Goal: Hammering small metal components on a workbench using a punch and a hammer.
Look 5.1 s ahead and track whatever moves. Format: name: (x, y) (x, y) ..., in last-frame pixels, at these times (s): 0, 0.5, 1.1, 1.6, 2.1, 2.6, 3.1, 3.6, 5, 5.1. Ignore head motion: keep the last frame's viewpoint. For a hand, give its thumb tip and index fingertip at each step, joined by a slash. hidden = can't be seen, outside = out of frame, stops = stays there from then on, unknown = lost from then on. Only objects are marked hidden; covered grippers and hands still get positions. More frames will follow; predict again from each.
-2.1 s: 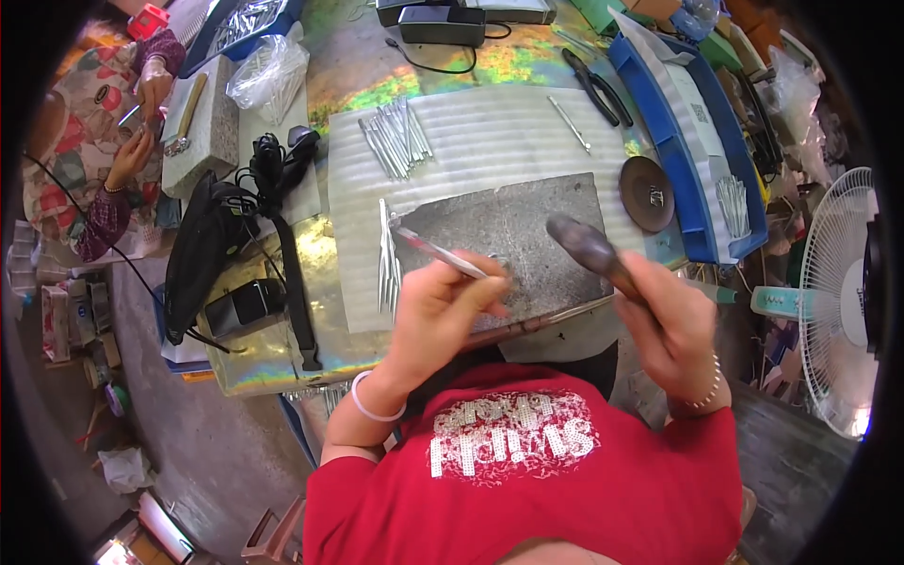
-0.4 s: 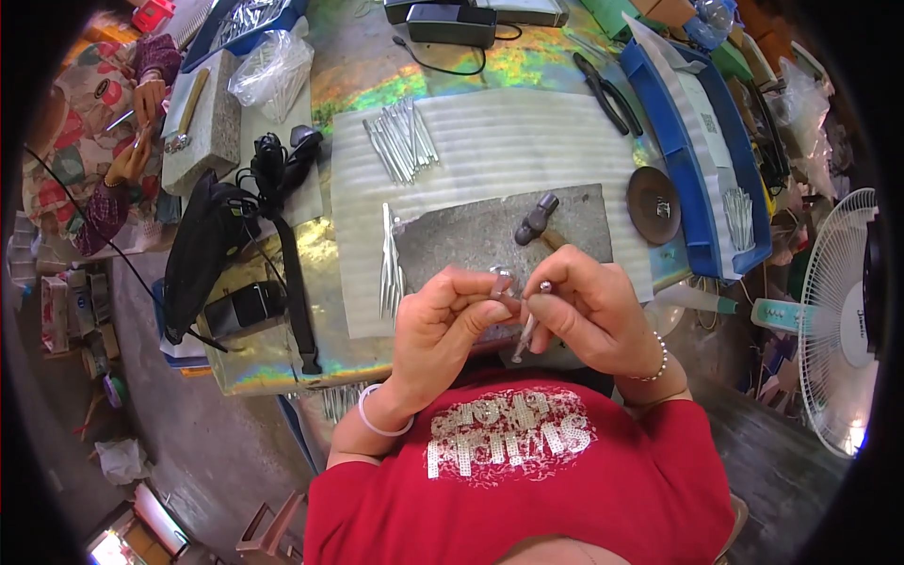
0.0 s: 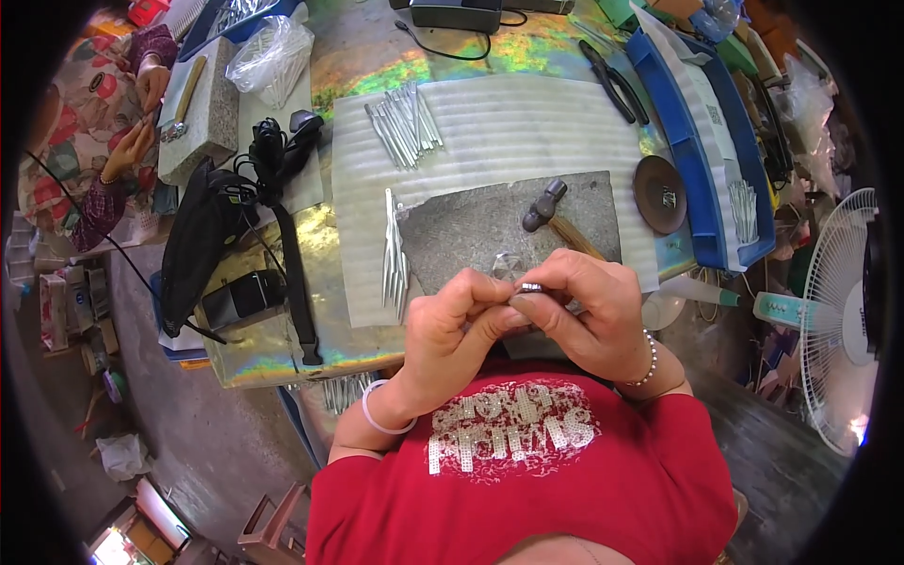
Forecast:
silver compass leg with thumbscrew: (534, 290) (534, 290) (510, 340) (511, 362) (523, 366) (521, 350) (520, 328) (542, 230) (587, 112) (587, 112)
silver compass leg with needle tip: (518, 290) (525, 292) (509, 338) (511, 359) (522, 363) (517, 351) (517, 331) (487, 288) (496, 334) (495, 329)
left hand: (514, 310)/(507, 296) (521, 317)/(511, 305) (526, 316)/(513, 315) (534, 337)/(515, 345) (537, 325)/(522, 339) (539, 314)/(515, 332) (538, 286)/(517, 310) (500, 270)/(483, 278) (495, 350)/(490, 344) (493, 348)/(490, 339)
right hand: (521, 305)/(530, 287) (523, 307)/(535, 297) (522, 265)/(533, 284) (532, 289)/(536, 304) (541, 281)/(545, 304) (538, 273)/(544, 290) (543, 252)/(544, 275) (556, 149)/(557, 174) (496, 306)/(494, 308) (494, 301)/(492, 305)

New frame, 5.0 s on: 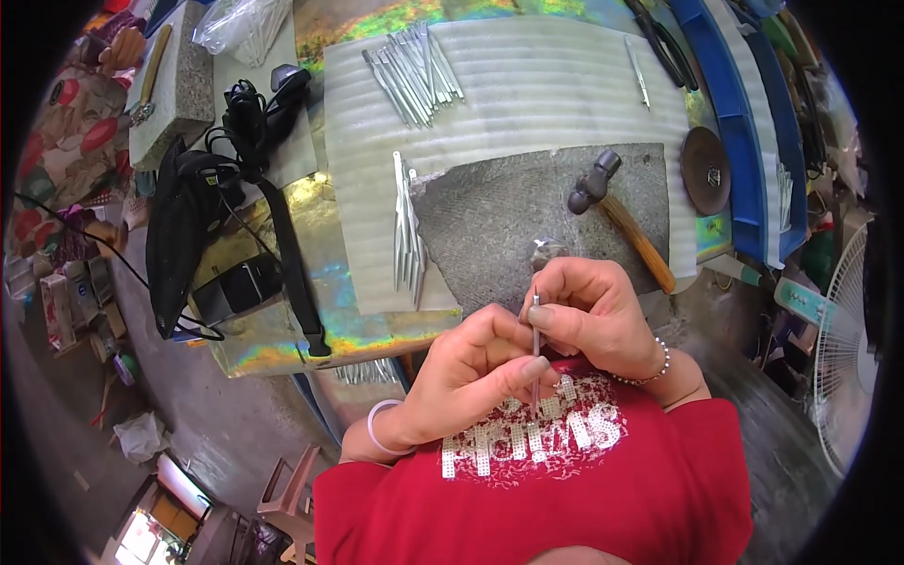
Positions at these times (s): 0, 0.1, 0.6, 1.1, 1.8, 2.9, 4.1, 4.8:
ball-peen hammer with wooden handle: (616, 212) (616, 212) (616, 212) (616, 212) (616, 212) (616, 212) (745, 197) (706, 148)
silver compass leg with needle tip: (535, 343) (535, 337) (535, 318) (481, 301) (419, 64) hidden hidden hidden
silver compass leg with needle tip: hidden hidden hidden hidden hidden (403, 214) (449, 308) (453, 288)
left hand: (533, 362)/(526, 351) (531, 358)/(526, 345) (531, 344)/(532, 327) (463, 313)/(469, 286) (423, 40)/(402, 31) (386, 246)/(386, 199) (467, 297)/(473, 277) (478, 272)/(489, 259)
right hand: (538, 312)/(535, 312) (536, 308)/(532, 308) (536, 292)/(531, 294) (548, 283)/(541, 271) (579, 336)/(574, 319) (611, 276)/(615, 252) (731, 197)/(728, 192) (707, 162)/(711, 165)

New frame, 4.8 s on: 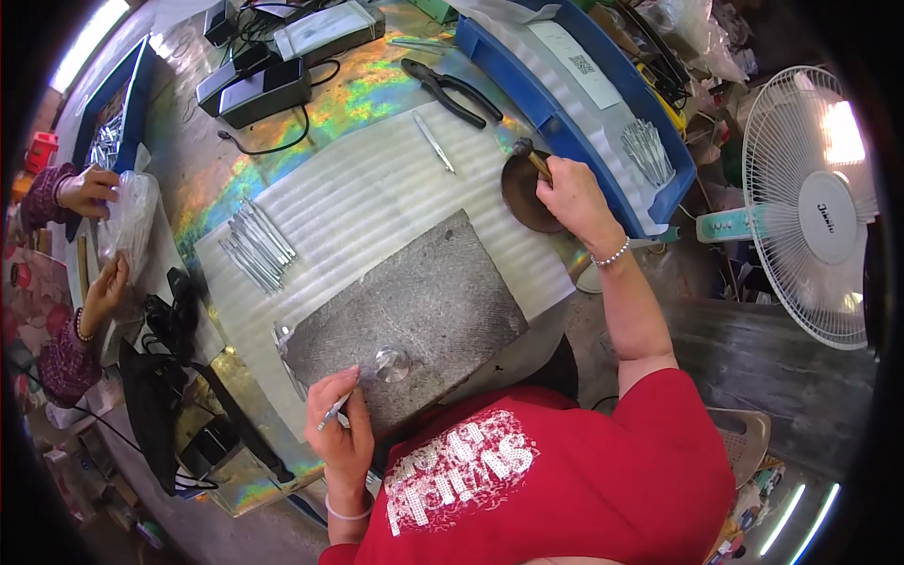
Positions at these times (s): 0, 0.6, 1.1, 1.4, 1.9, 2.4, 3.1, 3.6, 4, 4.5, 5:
ball-peen hammer with wooden handle: (538, 164) (551, 165) (546, 163) (561, 164) (524, 258) (435, 362) (422, 356) (435, 341) (448, 328) stops
silver compass leg with needle tip: (335, 410) (330, 405) (332, 405) (327, 409) (319, 393) (349, 392) (334, 407) (314, 399) (336, 391) (349, 394) (341, 391)
left hand: (353, 389)/(350, 380) (349, 388)/(348, 379) (351, 387)/(351, 379) (347, 393)/(344, 383) (347, 401)/(352, 383) (359, 405)/(374, 387) (371, 408)/(372, 396) (346, 395)/(346, 387) (378, 381)/(379, 375) stops
right hand: (544, 177)/(552, 176) (557, 181)/(557, 175) (549, 181)/(557, 179) (557, 178)/(566, 179) (507, 296)/(496, 282) (423, 412)/(416, 397) (412, 393)/(400, 382) (428, 373)/(420, 341) (434, 355)/(427, 333) (437, 358)/(430, 341) (436, 358)/(424, 334)

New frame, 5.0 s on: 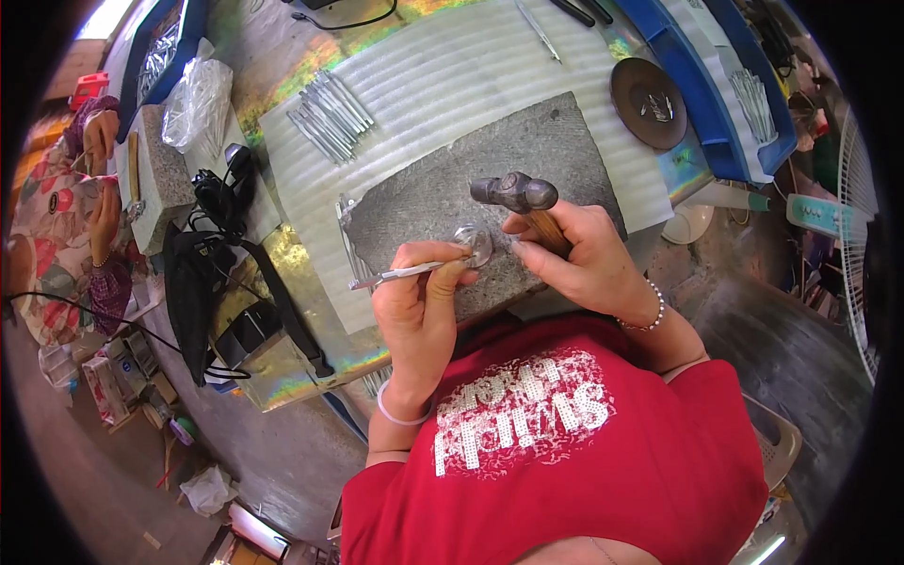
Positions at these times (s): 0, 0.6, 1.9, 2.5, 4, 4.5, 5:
ball-peen hammer with wooden handle: (541, 223) (544, 202) (629, 281) (589, 311) (762, 450) (591, 222) (540, 194)
silver compass leg with needle tip: (407, 271) (405, 271) (495, 268) (497, 263) (508, 261) (372, 261) (369, 242)
left hand: (456, 262)/(459, 256) (452, 258)/(456, 253) (476, 270)/(479, 263) (471, 269)/(486, 255) (491, 269)/(489, 259) (414, 267)/(431, 266) (409, 251)/(416, 229)
right hand: (523, 250)/(514, 219) (550, 238)/(524, 181) (611, 336)/(597, 282) (600, 357)/(572, 311) (662, 423)/(678, 391) (607, 265)/(590, 216) (577, 198)/(563, 155)

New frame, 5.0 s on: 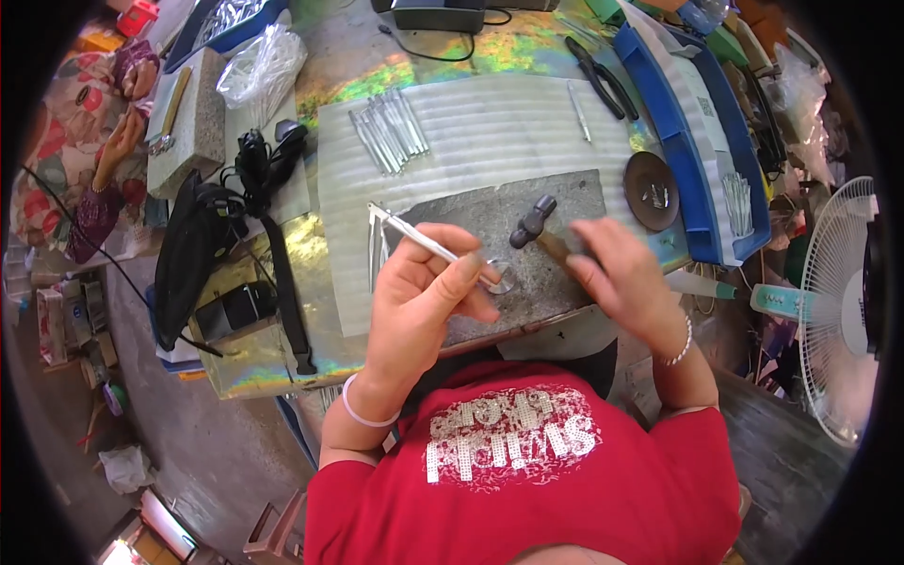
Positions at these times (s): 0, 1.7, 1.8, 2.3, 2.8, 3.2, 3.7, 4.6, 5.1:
silver compass leg with thumbscrew: (579, 113) (527, 306) (524, 303) hidden hidden hidden hidden hidden (532, 346)
silver compass leg with needle tip: (428, 243) (511, 301) (509, 299) hidden hidden hidden hidden hidden (519, 349)
left hand: (465, 259)/(469, 244) (503, 325)/(503, 311) (502, 325)/(501, 311) (485, 318)/(490, 318) (546, 437)/(559, 424) (536, 528)/(545, 512) (503, 523)/(505, 512) (464, 373)/(471, 367) (515, 359)/(515, 350)
right hand: (587, 255)/(584, 218) (518, 315)/(522, 299) (517, 314)/(521, 298) (501, 325)/(516, 312) (551, 459)/(559, 434) (528, 562)/(545, 533) (494, 532)/(510, 506) (465, 377)/(480, 361) (522, 343)/(528, 338)

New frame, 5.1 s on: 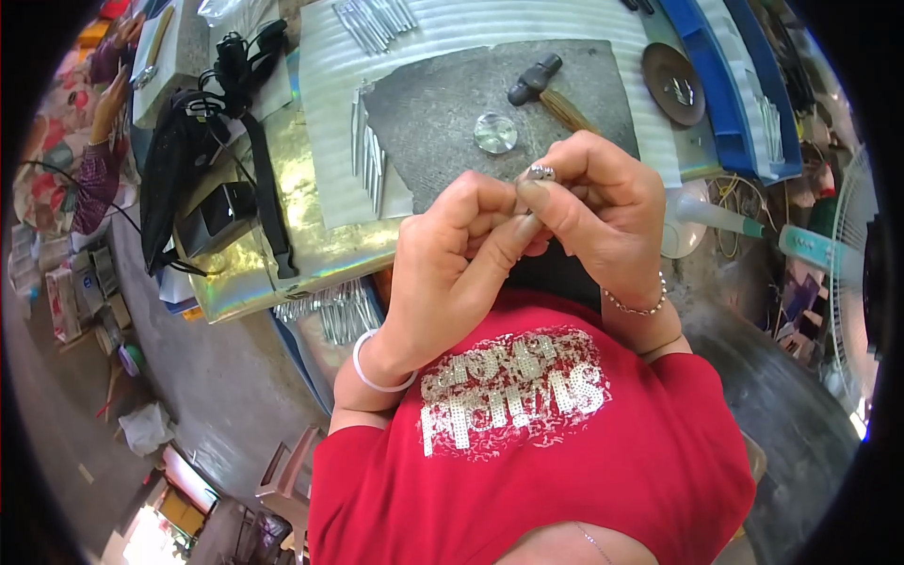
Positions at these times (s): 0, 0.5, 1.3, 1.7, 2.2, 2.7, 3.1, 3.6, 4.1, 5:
ball-peen hammer with wooden handle: (557, 105) (557, 105) (557, 105) (557, 105) (557, 105) (557, 105) (557, 105) (557, 105) (557, 105) (522, 135)
silver compass leg with thumbscrew: (541, 175) (515, 133) (508, 163) (518, 190) (518, 190) (527, 197) (537, 158) outside outside outside
silver compass leg with needle tip: (528, 209) (504, 180) (501, 177) (506, 199) (506, 194) (515, 201) (525, 157) (426, 92) (421, 153) (418, 124)
left hand: (523, 222)/(522, 211) (506, 181)/(499, 180) (511, 161)/(504, 166) (520, 174)/(514, 180) (526, 155)/(514, 174) (532, 155)/(526, 179) (542, 114)/(534, 138) (465, 125)/(440, 96) (451, 165)/(439, 153) (474, 141)/(466, 125)
right hand: (530, 190)/(538, 188) (508, 147)/(514, 145) (510, 122)/(522, 133) (514, 116)/(528, 137) (512, 107)/(523, 127) (519, 110)/(533, 133) (521, 66)/(537, 94) outside (587, 28)/(588, 13) (523, 167)/(516, 112)

